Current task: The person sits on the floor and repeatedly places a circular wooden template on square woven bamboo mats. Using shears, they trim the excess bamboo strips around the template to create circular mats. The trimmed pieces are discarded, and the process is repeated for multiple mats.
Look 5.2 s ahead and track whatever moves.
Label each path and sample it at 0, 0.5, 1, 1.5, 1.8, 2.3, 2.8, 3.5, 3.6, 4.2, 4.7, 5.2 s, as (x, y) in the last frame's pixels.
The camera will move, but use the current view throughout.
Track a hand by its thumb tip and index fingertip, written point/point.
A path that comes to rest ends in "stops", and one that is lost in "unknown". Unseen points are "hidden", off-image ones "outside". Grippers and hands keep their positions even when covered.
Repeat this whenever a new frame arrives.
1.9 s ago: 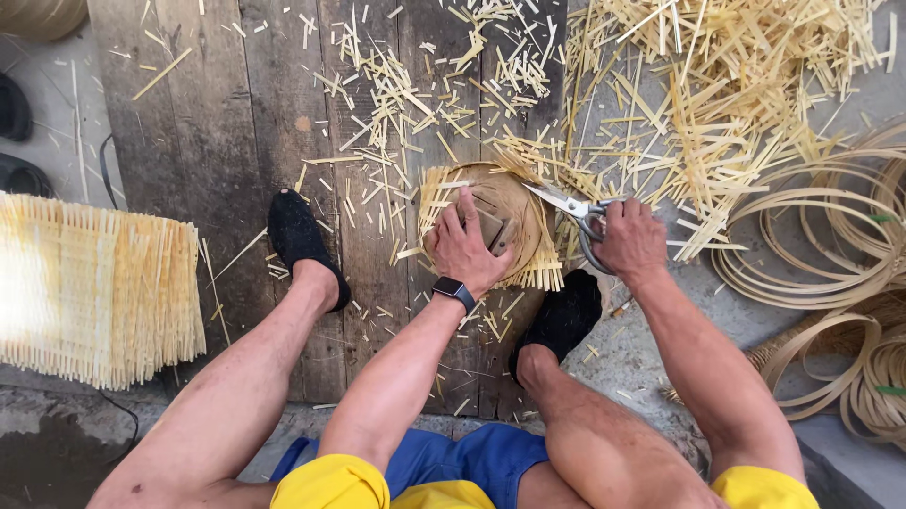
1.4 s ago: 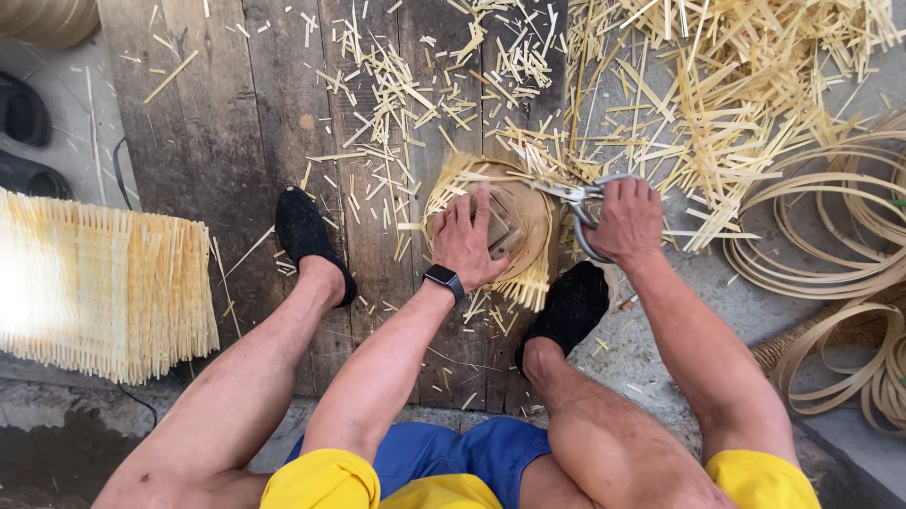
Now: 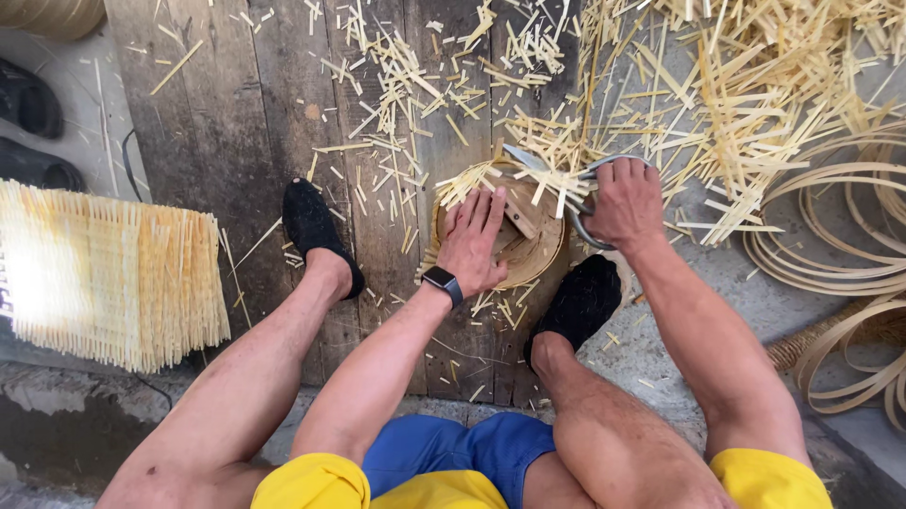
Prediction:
metal shears: (573, 181) (573, 187) (558, 185) (559, 185) (573, 191) (568, 184) (567, 183) (577, 194) (574, 191) (654, 141) (668, 161) (668, 161)
woven bamboo offcut: (545, 173) (545, 173) (545, 173) (470, 109) (409, 83) (409, 83) (409, 83) (409, 83) (409, 83) (409, 83) (409, 83) (720, 117)
left hand: (500, 264)/(498, 188) (471, 260)/(513, 192) (517, 244)/(448, 188) (500, 263)/(473, 184) (489, 269)/(489, 179) (514, 256)/(480, 183) (498, 270)/(514, 193) (466, 281)/(518, 229) (462, 283)/(518, 230) (512, 251)/(495, 207) (430, 109)/(374, 90) (655, 98)/(636, 54)
right hand: (600, 199)/(616, 182) (602, 210)/(619, 187) (578, 211)/(606, 186) (591, 203)/(606, 185) (597, 209)/(617, 194) (596, 206)/(616, 192) (597, 200)/(616, 189) (602, 204)/(619, 193) (592, 206)/(617, 192) (638, 176)/(677, 171) (559, 227)/(571, 216) (570, 240)/(572, 238)

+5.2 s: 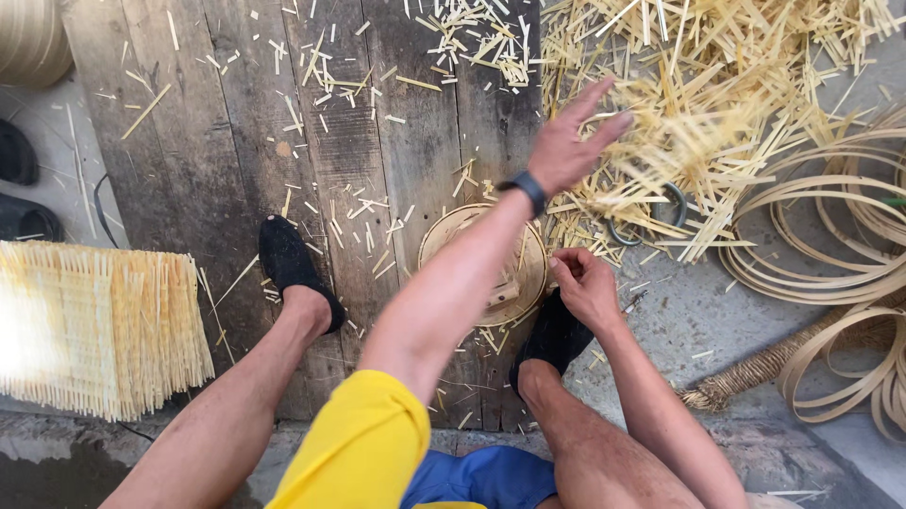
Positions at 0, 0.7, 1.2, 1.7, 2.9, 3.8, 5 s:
round wooden template: (488, 266) (490, 266) (488, 265) (489, 268) (504, 246) (510, 269) (550, 279)
round-trimmed woven bamboo mat: (486, 266) (490, 266) (488, 264) (490, 266) (499, 226) (509, 240) hidden
left hand: (622, 124)/(602, 80) (498, 209)/(493, 199) (448, 197)/(446, 193) (441, 238)/(431, 238) (443, 276)/(444, 242) (502, 283)/(486, 245) (498, 164)/(498, 148)
right hand: (553, 263)/(555, 260) (538, 251)/(548, 250) (540, 254)/(550, 250) (542, 255)/(548, 252) (560, 259)/(530, 240) (513, 279)/(490, 269) (595, 292)/(569, 274)

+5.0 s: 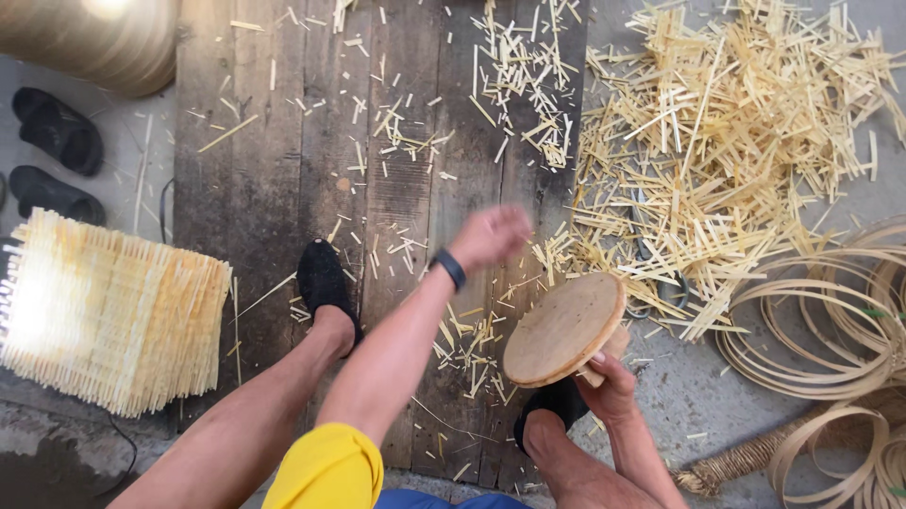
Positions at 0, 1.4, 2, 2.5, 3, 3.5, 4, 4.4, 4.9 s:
round wooden template: (565, 331) (436, 314) (436, 314) (436, 314) (436, 314) hidden hidden hidden hidden
small stack of square woven mats: hidden (124, 275) (258, 160) (274, 175) (273, 184) stops
square woven bamboo mat: hidden (75, 297) (212, 179) (234, 185) (432, 236) (488, 276) (490, 268) (501, 275) (501, 275)
pair of bamboo hoops: (828, 458) (828, 458) (828, 458) (828, 458) (828, 458) (828, 458) (828, 458) (828, 458) (896, 475)
left hand: (528, 227)/(526, 215) (130, 327)/(104, 312) (240, 230)/(244, 212) (259, 238)/(261, 229) (411, 305)/(426, 290) (432, 272)/(416, 257) (428, 270)/(423, 258) (394, 252)/(378, 242) (355, 250)/(338, 239)
right hand: (598, 355)/(573, 336) (562, 323)/(550, 321) (563, 324)/(551, 320) (567, 321)/(551, 317) (585, 298)/(555, 297) (542, 294)/(546, 284) (548, 283)/(560, 272) (766, 335)/(790, 334) (826, 426)/(850, 433)

